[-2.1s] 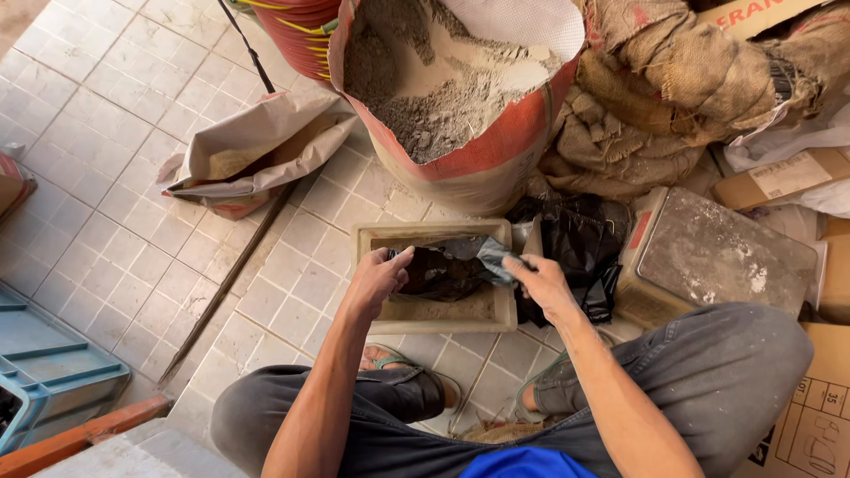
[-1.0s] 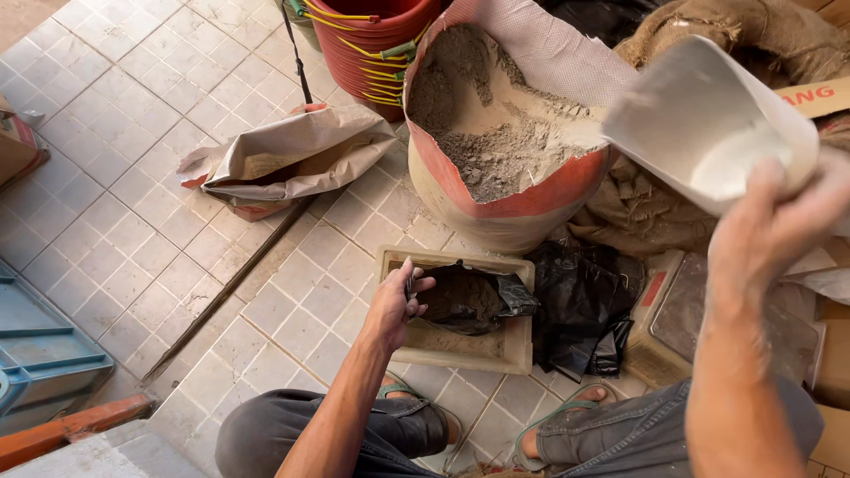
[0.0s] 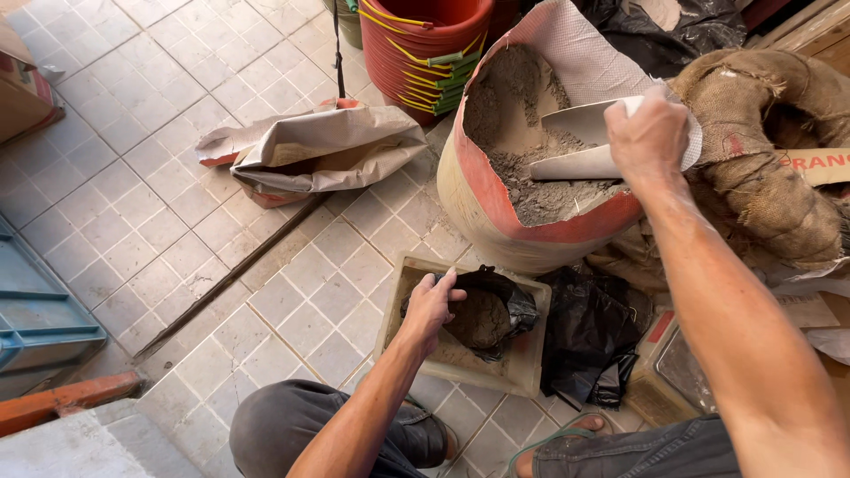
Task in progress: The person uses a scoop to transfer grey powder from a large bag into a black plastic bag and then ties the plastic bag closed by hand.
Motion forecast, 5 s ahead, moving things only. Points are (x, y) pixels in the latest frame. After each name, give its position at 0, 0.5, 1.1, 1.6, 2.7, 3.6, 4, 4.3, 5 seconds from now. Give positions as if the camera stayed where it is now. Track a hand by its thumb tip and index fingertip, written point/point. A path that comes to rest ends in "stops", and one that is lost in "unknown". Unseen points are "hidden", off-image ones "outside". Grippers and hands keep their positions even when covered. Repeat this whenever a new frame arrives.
white plastic scoop: (591, 141) (638, 136) (517, 294) (492, 291) (561, 137) stops
black plastic bag: (486, 313) (484, 313) (454, 319) (452, 317) (472, 312) (775, 380) outside outside (841, 424)
left hand: (454, 272)/(444, 290) (440, 267)/(448, 283) (409, 264)/(437, 285) (410, 261)/(437, 283) (428, 267)/(441, 285) (793, 331)/(773, 345) outside outside (837, 399)/(798, 386)
right hand: (623, 102)/(636, 108) (706, 125)/(696, 135) (566, 286)/(571, 280) (463, 311)/(484, 291) (478, 320)/(515, 305) (835, 379)/(821, 394) outside outside outside

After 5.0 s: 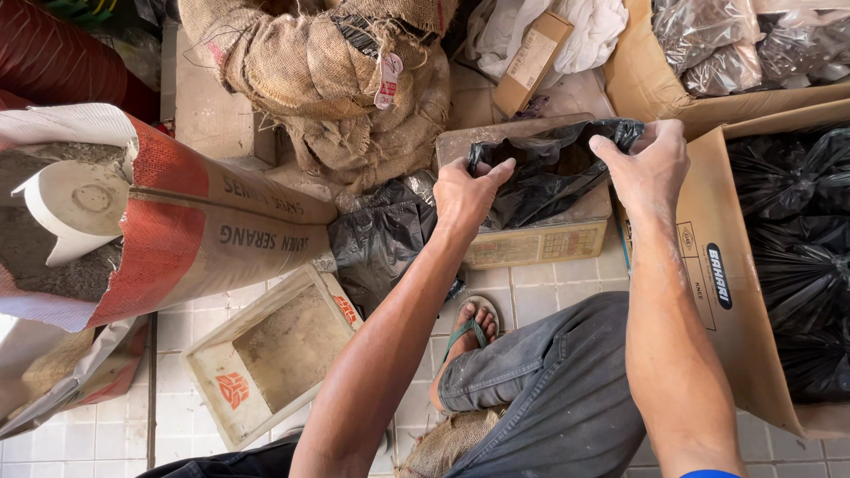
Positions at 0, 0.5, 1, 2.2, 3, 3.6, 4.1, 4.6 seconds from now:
white plastic scoop: (73, 208) (73, 208) (73, 208) (94, 197) (112, 169) (120, 158) (107, 174) (258, 336)
black plastic bag: (547, 173) (484, 190) (187, 369) (263, 365) (228, 379) (224, 380) (230, 375) (219, 393)
left hand: (510, 165)/(489, 178) (428, 157)/(438, 174) outside/(115, 340) (213, 359)/(228, 362) (188, 362)/(192, 381) (181, 360)/(183, 384) (152, 362)/(195, 361) (140, 379)/(197, 369)
right hand: (601, 138)/(640, 134) (523, 137)/(530, 156) (280, 295)/(243, 294) (85, 167)/(105, 151) (82, 150)/(64, 111) (102, 128)/(92, 106) (88, 142)/(102, 133) (244, 327)/(257, 304)

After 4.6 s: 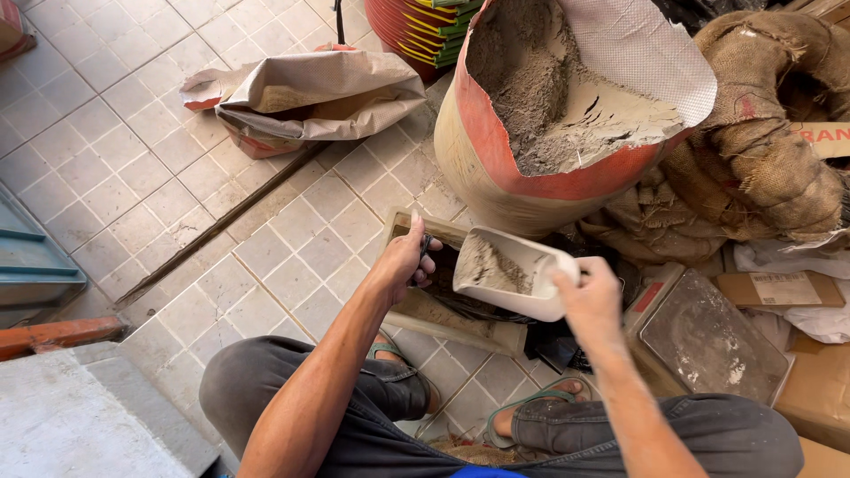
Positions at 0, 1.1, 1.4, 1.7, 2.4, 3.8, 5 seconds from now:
white plastic scoop: (513, 275) (598, 72) (552, 100) stops
black plastic bag: (449, 281) (480, 289) (473, 284) (482, 287) outside (829, 388) (576, 348)
left hand: (418, 213)/(440, 245) (433, 213)/(444, 247) (435, 219)/(439, 247) (458, 226)/(453, 256) outside outside/(830, 373) (647, 266)/(603, 303)
right hand: (550, 273)/(567, 266) (655, 83)/(683, 97) (536, 250)/(582, 236) (530, 278)/(522, 292) outside outside (601, 332)/(614, 343)

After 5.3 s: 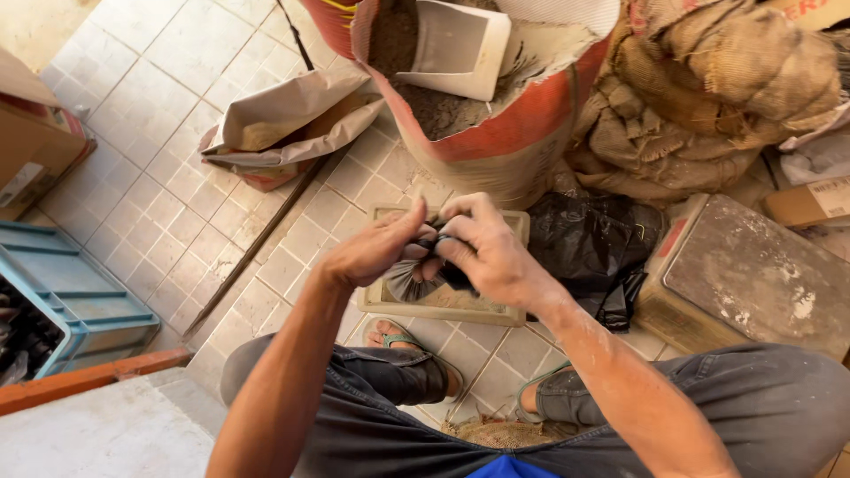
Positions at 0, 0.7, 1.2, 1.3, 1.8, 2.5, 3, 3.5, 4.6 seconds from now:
black plastic bag: (422, 270) (456, 287) (439, 280) (437, 282) (445, 279) (446, 285) (452, 281) (450, 275) (446, 271)
left hand: (432, 196)/(437, 259) (446, 265)/(436, 267) (447, 266)/(429, 260) (444, 264)/(428, 259) (409, 221)/(408, 244) (460, 254)/(471, 240) (455, 271)/(461, 230) (448, 271)/(447, 283) (464, 260)/(453, 279)
right hand: (438, 244)/(447, 249) (454, 251)/(455, 265) (453, 270)/(450, 264) (445, 267)/(451, 268) (485, 319)/(491, 320) (461, 282)/(467, 280) (456, 260)/(461, 258) (454, 271)/(451, 281) (465, 260)/(453, 262)

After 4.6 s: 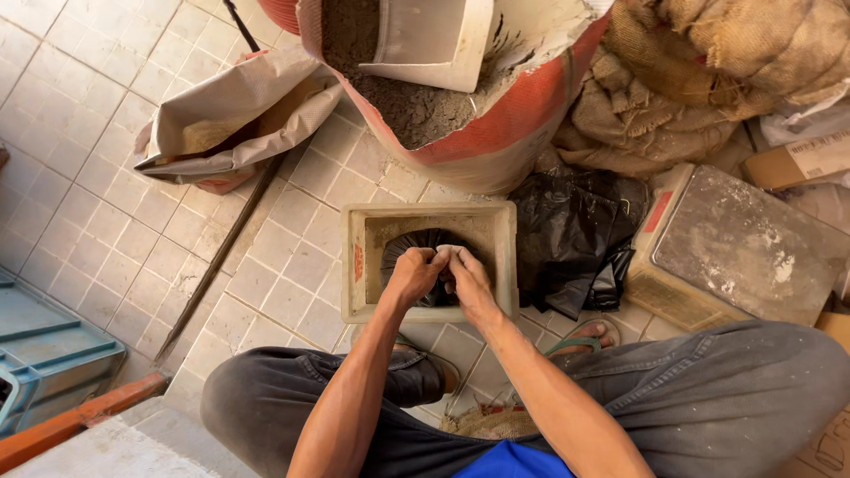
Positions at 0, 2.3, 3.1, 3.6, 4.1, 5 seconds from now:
black plastic bag: hidden hidden hidden (597, 278) (592, 281) (596, 254)
left hand: (449, 250)/(440, 271) (514, 230)/(497, 235) (559, 271)/(546, 265) (578, 287)/(569, 272) (584, 255)/(574, 258) (610, 260)/(574, 263)
right hand: (451, 249)/(438, 252) outside (588, 268)/(594, 270) (637, 263)/(637, 269) (675, 259)/(680, 262) (623, 254)/(613, 256)

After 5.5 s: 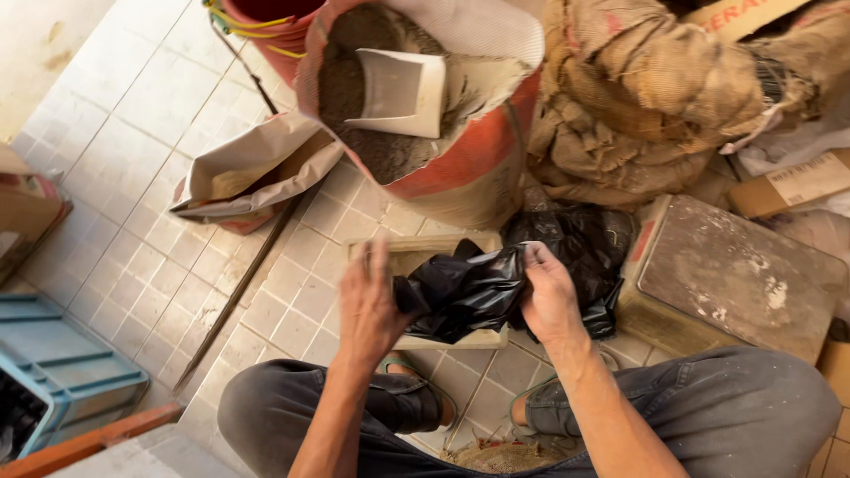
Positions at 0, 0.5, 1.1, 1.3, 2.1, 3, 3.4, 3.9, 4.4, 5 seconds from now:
white plastic scoop: (398, 93) (398, 93) (398, 93) (398, 93) (499, 40) (444, 133) (448, 134) (471, 96) (484, 163) (472, 296)
black plastic bag: (461, 292) (422, 291) (414, 304) (407, 293) (401, 277) (398, 252) (401, 253) (406, 263) (393, 283) (405, 275)
left hand: (411, 308)/(384, 241) (381, 301)/(374, 284) (395, 296)/(388, 304) (397, 285)/(389, 300) (411, 253)/(401, 267) (430, 219)/(432, 215) (429, 225)/(429, 226) (404, 247)/(387, 271) (381, 275)/(376, 292) (433, 290)/(428, 286)
right hand: (530, 250)/(521, 256) (413, 296)/(414, 290) (413, 253)/(422, 257) (417, 102)/(453, 116) (496, 24)/outside (447, 135)/(477, 118) (465, 132)/(490, 121) (509, 88)/(524, 84) (539, 168)/(554, 158) (489, 299)/(500, 298)

